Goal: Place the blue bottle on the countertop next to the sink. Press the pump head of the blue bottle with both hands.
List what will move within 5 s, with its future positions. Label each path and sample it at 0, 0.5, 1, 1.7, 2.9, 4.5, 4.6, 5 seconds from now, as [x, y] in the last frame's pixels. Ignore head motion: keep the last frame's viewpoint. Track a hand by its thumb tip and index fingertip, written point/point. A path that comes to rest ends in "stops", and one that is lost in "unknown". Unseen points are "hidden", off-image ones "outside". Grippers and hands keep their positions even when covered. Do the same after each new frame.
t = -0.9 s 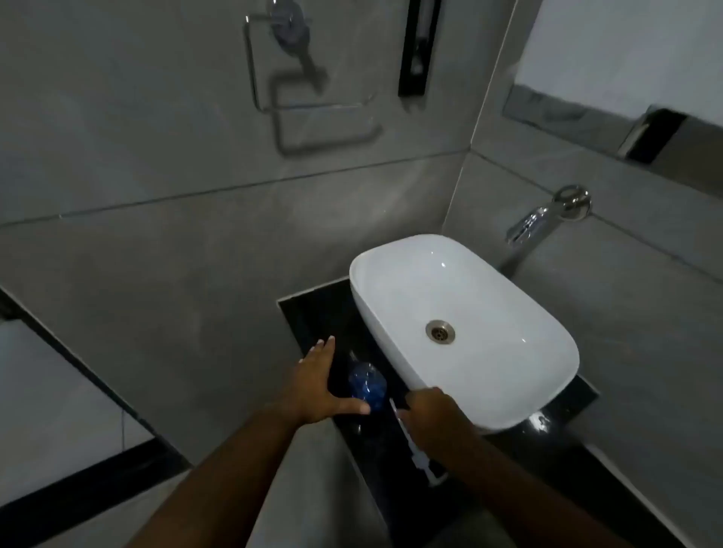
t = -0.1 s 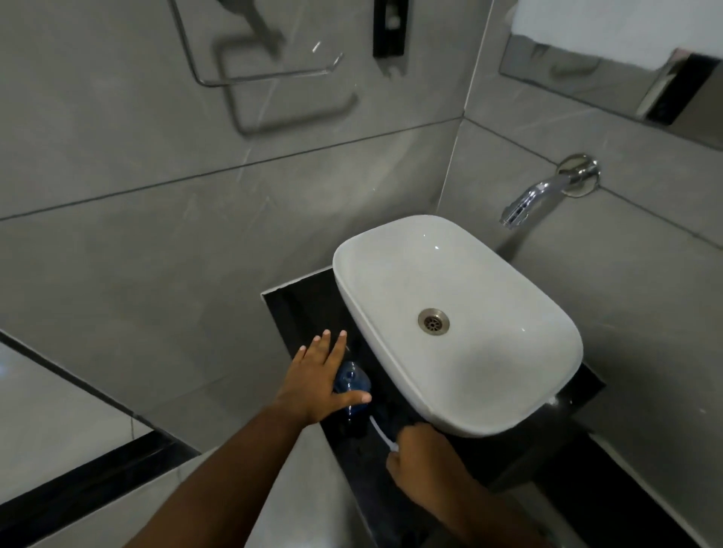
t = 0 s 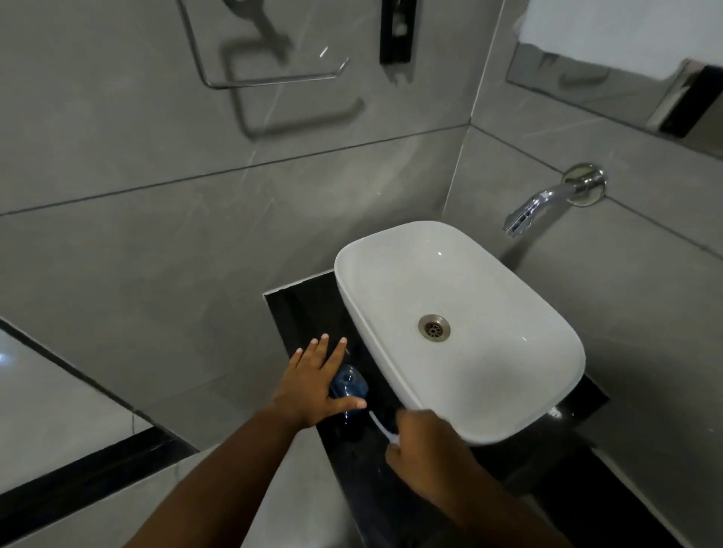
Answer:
white pump head with tube: [395, 440] [376, 355] [341, 367] [348, 371] [349, 373] hidden [343, 372] [347, 371]
left hand: [364, 401]/[340, 336] [365, 401]/[348, 333] [363, 405]/[351, 333] stops
right hand: [390, 439]/[400, 436] [365, 356]/[364, 345] [331, 370]/[340, 364] [338, 389]/[356, 364] [343, 382]/[351, 347] unknown

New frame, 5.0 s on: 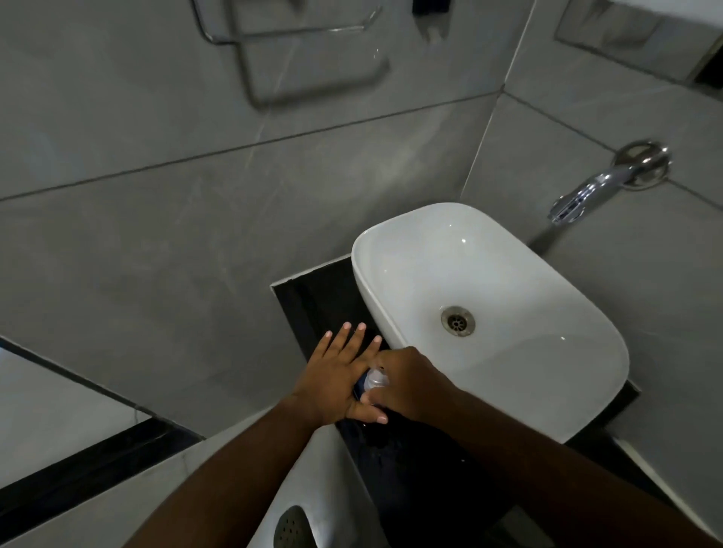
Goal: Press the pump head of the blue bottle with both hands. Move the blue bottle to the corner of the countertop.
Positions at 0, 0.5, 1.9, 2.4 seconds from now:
blue bottle: [364, 388] [364, 388] [353, 383] [284, 290]
white pump head with tube: [376, 379] [372, 377] [357, 365] [285, 269]
left hand: [387, 418]/[378, 336] [385, 416]/[376, 338] [368, 400]/[345, 354] [297, 304]/[289, 270]
right hand: [361, 392]/[370, 357] [367, 362]/[364, 339] [368, 372]/[368, 375] [295, 282]/[298, 286]

